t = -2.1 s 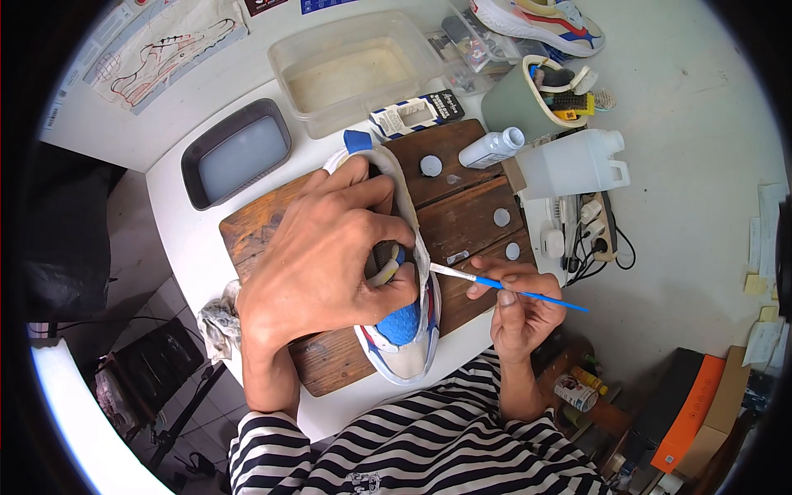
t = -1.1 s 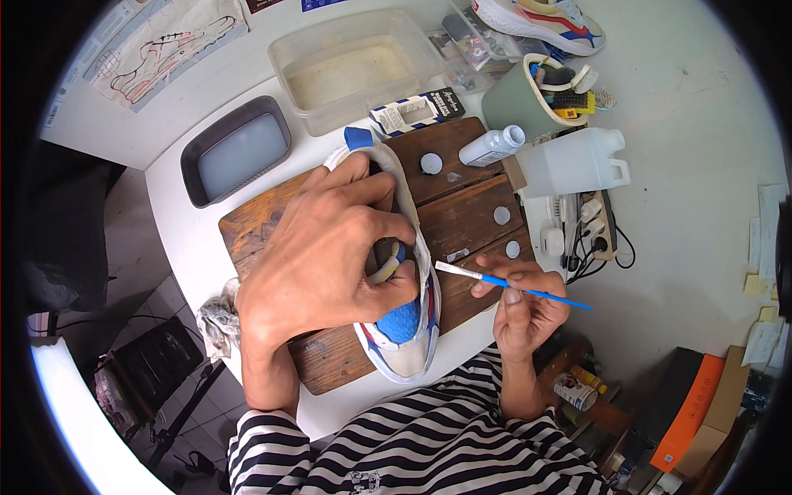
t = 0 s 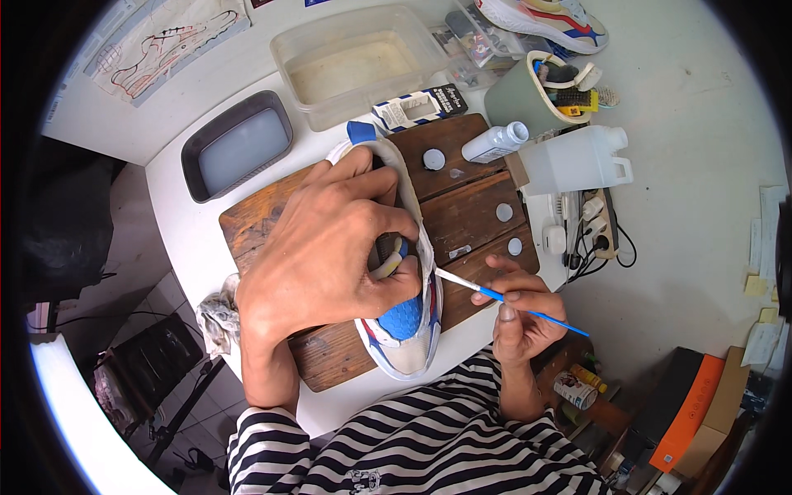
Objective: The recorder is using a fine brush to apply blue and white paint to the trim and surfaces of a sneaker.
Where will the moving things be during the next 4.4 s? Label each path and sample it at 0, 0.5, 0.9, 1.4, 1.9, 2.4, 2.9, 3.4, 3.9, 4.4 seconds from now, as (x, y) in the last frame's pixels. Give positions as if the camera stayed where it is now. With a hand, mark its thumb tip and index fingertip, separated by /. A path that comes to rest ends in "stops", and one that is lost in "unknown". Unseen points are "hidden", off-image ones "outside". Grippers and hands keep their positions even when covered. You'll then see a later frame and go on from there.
blue-handled fine paintbrush: (510, 301) (503, 308) (505, 309) (508, 291) (500, 278) (495, 278) (496, 276) (494, 274) (512, 197) (496, 174)
right hand: (504, 304)/(509, 296) (494, 311)/(503, 304) (497, 311)/(506, 304) (506, 295)/(514, 285) (497, 281)/(501, 273) (491, 279)/(496, 272) (491, 278)/(497, 270) (492, 276)/(497, 268) (488, 197)/(495, 182) (474, 175)/(476, 163)

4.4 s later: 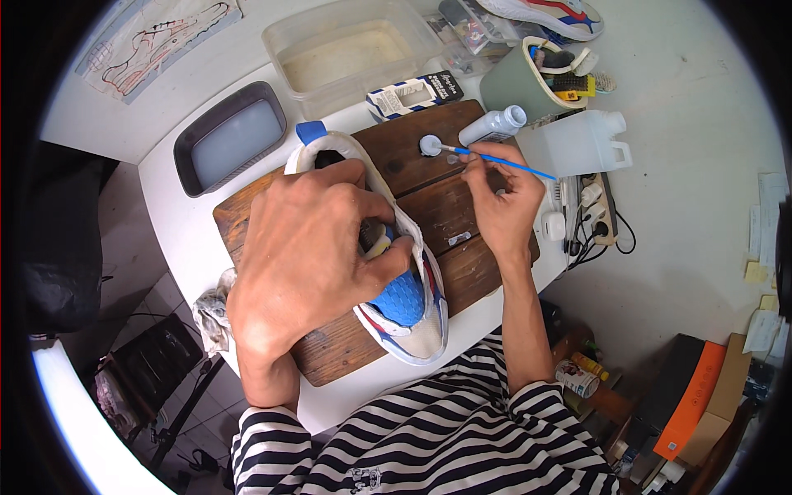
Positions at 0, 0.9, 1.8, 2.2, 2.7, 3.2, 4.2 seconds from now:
blue-handled fine paintbrush: (495, 160) (501, 263) (504, 268) (501, 274) (501, 279) (501, 281) (503, 272)
right hand: (473, 161)/(475, 149) (497, 267)/(500, 259) (499, 271)/(504, 264) (493, 278)/(500, 269) (496, 281)/(501, 274) (496, 283)/(499, 275) (498, 273)/(504, 266)

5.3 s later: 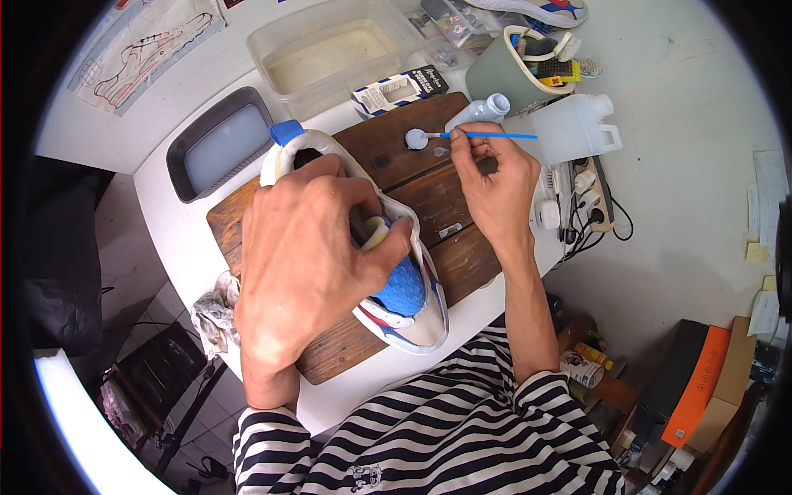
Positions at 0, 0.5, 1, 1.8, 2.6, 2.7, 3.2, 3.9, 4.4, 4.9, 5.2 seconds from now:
blue-handled fine paintbrush: (480, 135) (475, 134) (520, 207) (491, 230) (500, 228) (495, 229) (484, 227) (490, 228) (483, 225) stops
white, blue and red sneaker: (371, 235) (355, 219) (355, 216) (355, 224) stops
left hand: (386, 232)/(358, 216) (360, 205)/(340, 185) (360, 206)/(345, 181) (356, 239)/(355, 188) (375, 239)/(379, 211) (375, 240)/(379, 211) (381, 238)/(384, 208) stops
right hand: (456, 138)/(463, 131) (450, 138)/(457, 134) (529, 208)/(518, 193) (496, 230)/(491, 229) (502, 231)/(500, 226) (496, 233)/(493, 227) (484, 230)/(485, 225) (487, 229)/(488, 223) (482, 227)/(482, 220) stops

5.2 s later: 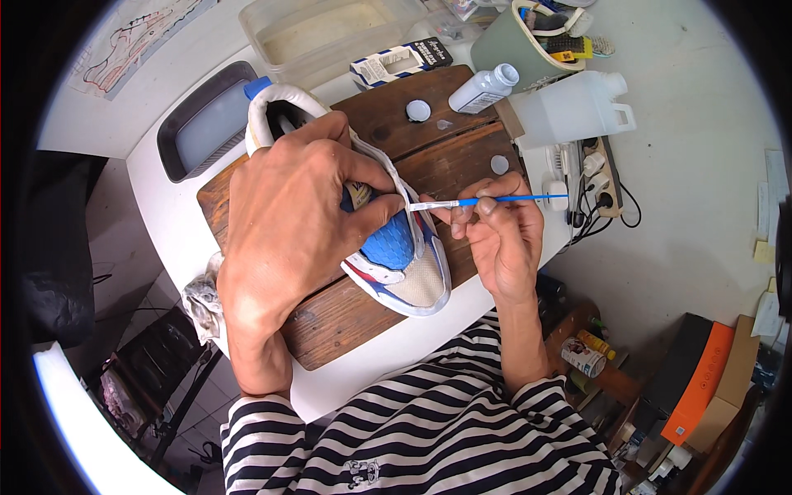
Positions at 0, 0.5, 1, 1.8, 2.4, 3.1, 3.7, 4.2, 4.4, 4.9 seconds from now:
blue-handled fine paintbrush: (485, 200) (486, 203) (486, 207) (487, 213) (487, 213) (486, 211) (485, 211) (487, 212) stops
right hand: (486, 203)/(486, 193) (483, 205)/(486, 197) (481, 208)/(485, 199) (472, 218)/(482, 211) (470, 218)/(480, 209) (468, 215)/(480, 209) (470, 215)/(480, 208) stops

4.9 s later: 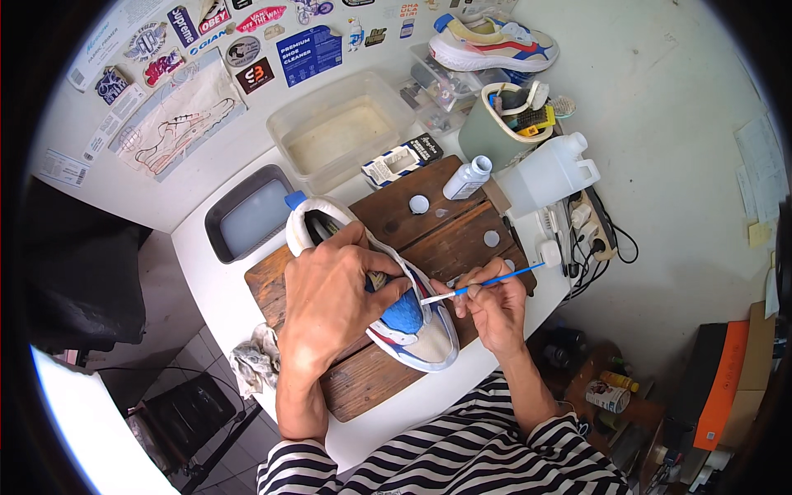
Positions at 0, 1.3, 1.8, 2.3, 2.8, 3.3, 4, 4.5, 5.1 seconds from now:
blue-handled fine paintbrush: (481, 285) (483, 289) (484, 291) (486, 298) (487, 300) (485, 303) (488, 309) stops
right hand: (470, 288)/(477, 283) (472, 292)/(477, 289) (469, 297)/(480, 291) (473, 301)/(482, 297) (473, 302)/(482, 298) (472, 305)/(481, 302) (473, 310)/(484, 307) stops

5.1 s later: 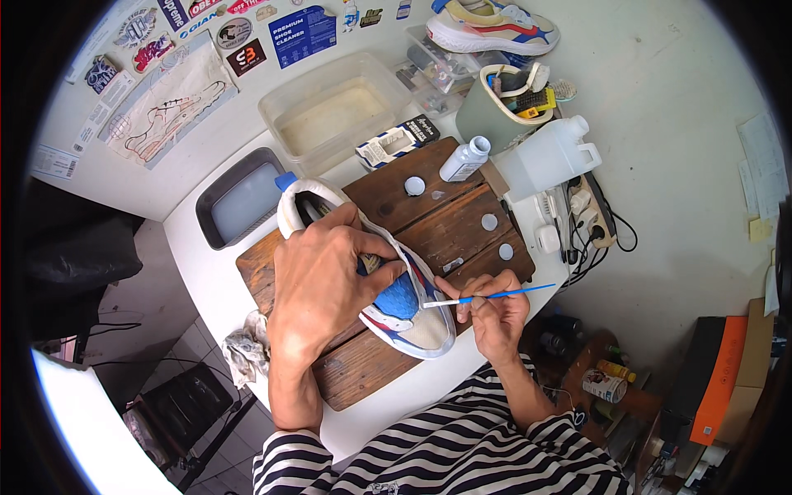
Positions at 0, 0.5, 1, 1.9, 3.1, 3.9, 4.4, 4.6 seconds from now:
blue-handled fine paintbrush: (488, 296) (489, 300) (489, 301) (499, 287) (568, 273) (589, 318) (582, 319) (579, 323)
white, blue and red sneaker: (370, 268) (370, 268) (369, 269) (369, 270) (471, 290) (522, 275) (538, 270) (536, 278)
right hand: (472, 298)/(482, 296) (470, 304)/(479, 299) (470, 303)/(480, 301) (490, 291)/(494, 286) (592, 296)/(565, 258) (599, 325)/(584, 270) (571, 325)/(566, 267) (570, 321)/(563, 269)

